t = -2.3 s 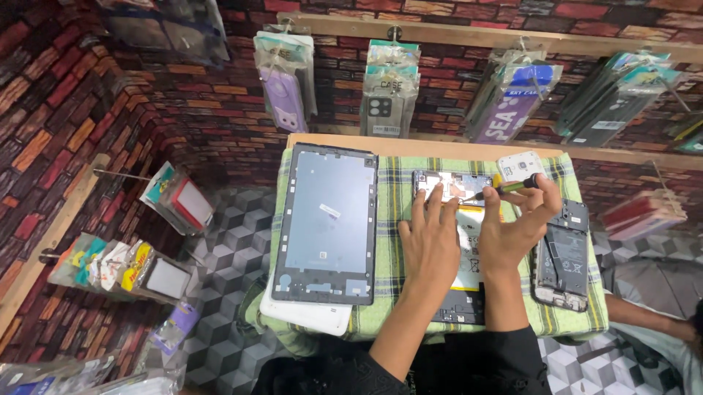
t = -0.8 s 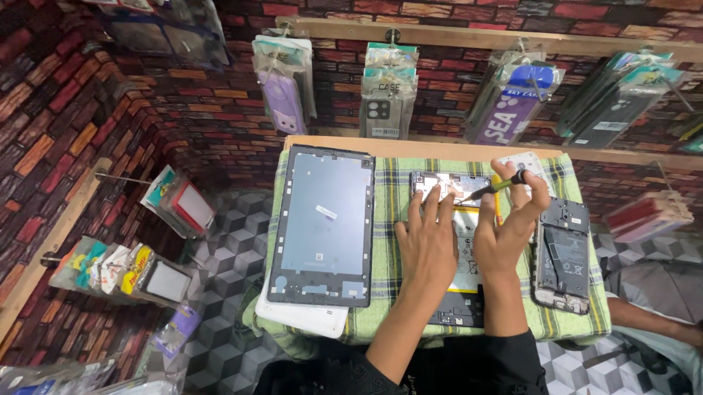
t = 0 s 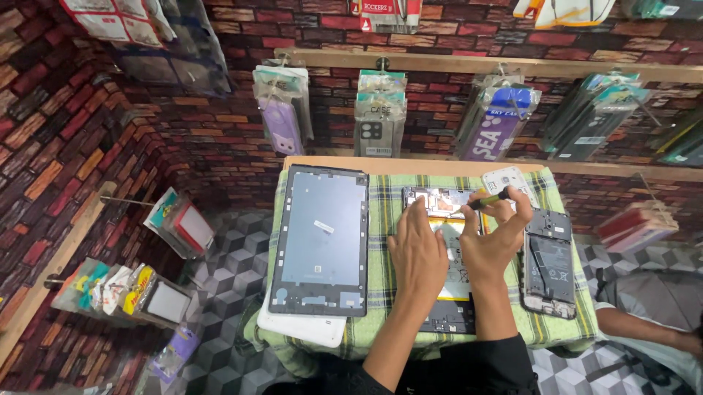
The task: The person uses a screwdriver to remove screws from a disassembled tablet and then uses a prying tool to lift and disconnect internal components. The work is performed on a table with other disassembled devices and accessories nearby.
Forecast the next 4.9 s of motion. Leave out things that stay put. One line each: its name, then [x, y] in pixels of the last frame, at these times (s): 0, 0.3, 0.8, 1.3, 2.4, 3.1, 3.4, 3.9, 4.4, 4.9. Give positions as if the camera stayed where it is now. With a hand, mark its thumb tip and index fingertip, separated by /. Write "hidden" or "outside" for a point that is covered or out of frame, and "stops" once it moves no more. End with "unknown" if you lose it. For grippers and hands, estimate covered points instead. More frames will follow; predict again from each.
green and black precision screwdriver: [482, 201] [484, 198] [481, 201] [485, 198] [480, 198] [489, 198] [503, 205] [496, 204] [499, 203] [522, 202]
left hand: [440, 232]/[421, 199] [439, 231]/[420, 199] [442, 229]/[429, 198] [363, 289]/[361, 280] [357, 269]/[349, 261] [434, 204]/[426, 199] [434, 207]/[424, 197] [439, 207]/[430, 196] [444, 208]/[435, 193] [420, 213]/[423, 199]
right hand: [465, 203]/[508, 186] [473, 206]/[511, 186] [460, 201]/[505, 188] [477, 199]/[515, 186] [470, 203]/[511, 186] [471, 200]/[519, 187] [493, 200]/[556, 206] [483, 204]/[543, 201] [490, 205]/[550, 202] [512, 208]/[570, 207]

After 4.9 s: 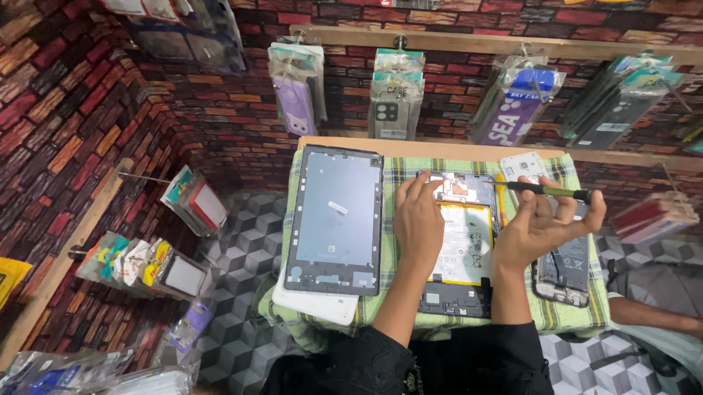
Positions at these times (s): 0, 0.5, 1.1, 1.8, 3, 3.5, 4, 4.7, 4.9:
green and black precision screwdriver: [537, 189] [501, 166] [496, 169] stops
right hand: [526, 195]/[587, 195] [496, 171]/[537, 147] [495, 174]/[529, 152] [498, 175]/[527, 155] [496, 175]/[530, 160] [490, 172]/[529, 163] [500, 174]/[532, 159] [488, 173]/[533, 156] [490, 181]/[526, 158]

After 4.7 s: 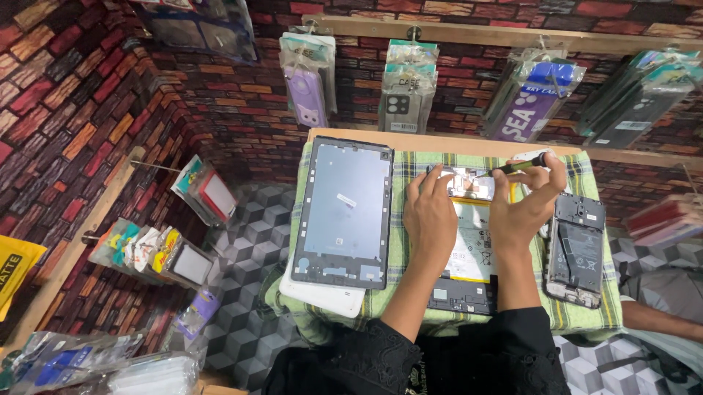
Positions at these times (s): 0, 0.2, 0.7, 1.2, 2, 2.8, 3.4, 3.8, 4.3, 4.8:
green and black precision screwdriver: [511, 168] [508, 166] [511, 166] [511, 170] [511, 168] [510, 170] [521, 180] [513, 179] stops
left hand: [445, 195]/[448, 177] [444, 195]/[447, 177] [446, 196]/[449, 178] [395, 250]/[401, 238] [376, 252]/[369, 248] [427, 239]/[423, 229] [444, 192]/[440, 181] [451, 193]/[446, 181] [450, 192]/[449, 182] [429, 188]/[436, 180]
right hand: [500, 170]/[547, 153] [501, 178]/[540, 155] [498, 172]/[550, 151] [494, 172]/[546, 155] [502, 174]/[548, 156] [504, 172]/[548, 156] [517, 181]/[580, 175] [503, 180]/[562, 170] [502, 181]/[563, 172] [501, 183]/[558, 175]

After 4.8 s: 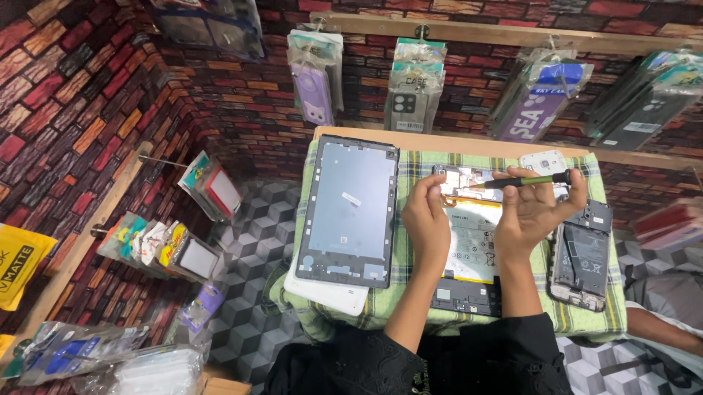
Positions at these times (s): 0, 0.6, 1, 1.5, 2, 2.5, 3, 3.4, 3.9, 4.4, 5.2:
green and black precision screwdriver: [518, 181] [483, 178] [479, 180] [466, 165] [469, 173] [481, 179] [477, 175] [467, 174] [476, 175] stops
left hand: [434, 187]/[441, 179] [429, 202]/[428, 175] [430, 202]/[428, 175] [432, 206]/[424, 172] [434, 205]/[429, 175] [466, 283]/[467, 259] [378, 278]/[371, 276] [368, 252]/[357, 246] [392, 243]/[387, 241] [452, 187]/[445, 183] [432, 183]/[428, 181]
right hand: [506, 184]/[564, 177] [476, 188]/[515, 167] [475, 188]/[511, 167] [467, 164]/[493, 137] [459, 179]/[488, 163] [462, 177]/[514, 169] [462, 172]/[501, 160] [461, 181]/[488, 163] [462, 174]/[501, 164] [473, 174]/[505, 156] [468, 173]/[509, 160]

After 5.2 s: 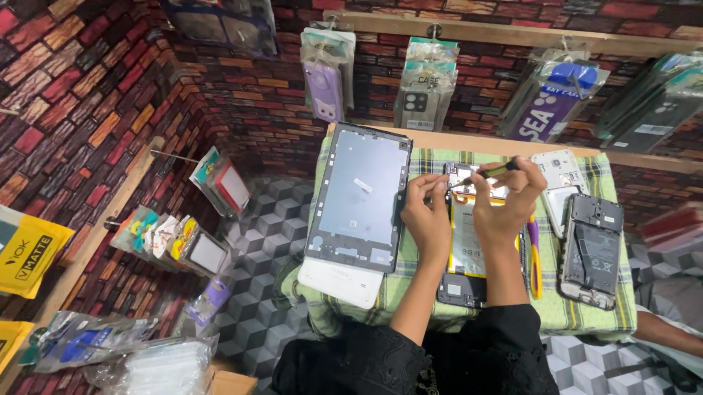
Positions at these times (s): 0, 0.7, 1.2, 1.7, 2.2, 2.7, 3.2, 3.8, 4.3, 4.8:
green and black precision screwdriver: [487, 172] [486, 174] [481, 172] [479, 172] [517, 178] [508, 178] [511, 175] stops
left hand: [441, 182]/[437, 179] [447, 183]/[437, 176] [445, 180]/[436, 176] [442, 181]/[436, 176] [450, 187]/[441, 177] [452, 184]/[442, 175] [452, 184]/[447, 175] [452, 184]/[454, 174] stops
right hand: [477, 172]/[519, 160] [470, 174]/[519, 160] [478, 177]/[510, 156] [470, 175]/[508, 158] [503, 172]/[567, 178] [496, 172]/[556, 170] [502, 173]/[559, 168] stops

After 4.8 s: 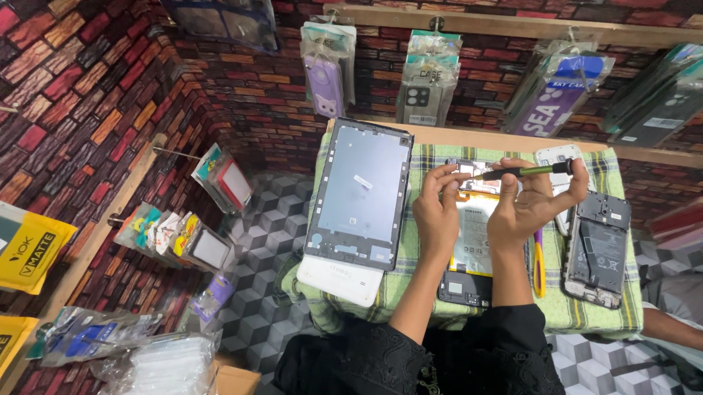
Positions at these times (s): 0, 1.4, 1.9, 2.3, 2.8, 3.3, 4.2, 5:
green and black precision screwdriver: [520, 171] [496, 164] [495, 163] [496, 168] [496, 163] [489, 162] [478, 169] [500, 168]
left hand: [454, 183]/[455, 168] [443, 183]/[444, 164] [444, 183]/[445, 166] [450, 236]/[454, 219] [391, 264]/[392, 253] [385, 257]/[382, 249] [464, 198]/[456, 197] [456, 197]/[443, 183]
right hand: [506, 170]/[568, 166] [491, 164]/[532, 145] [495, 169]/[528, 150] [480, 166]/[528, 155] [485, 167]/[530, 146] [489, 171]/[522, 148] [479, 167]/[495, 153] [509, 165]/[537, 156]

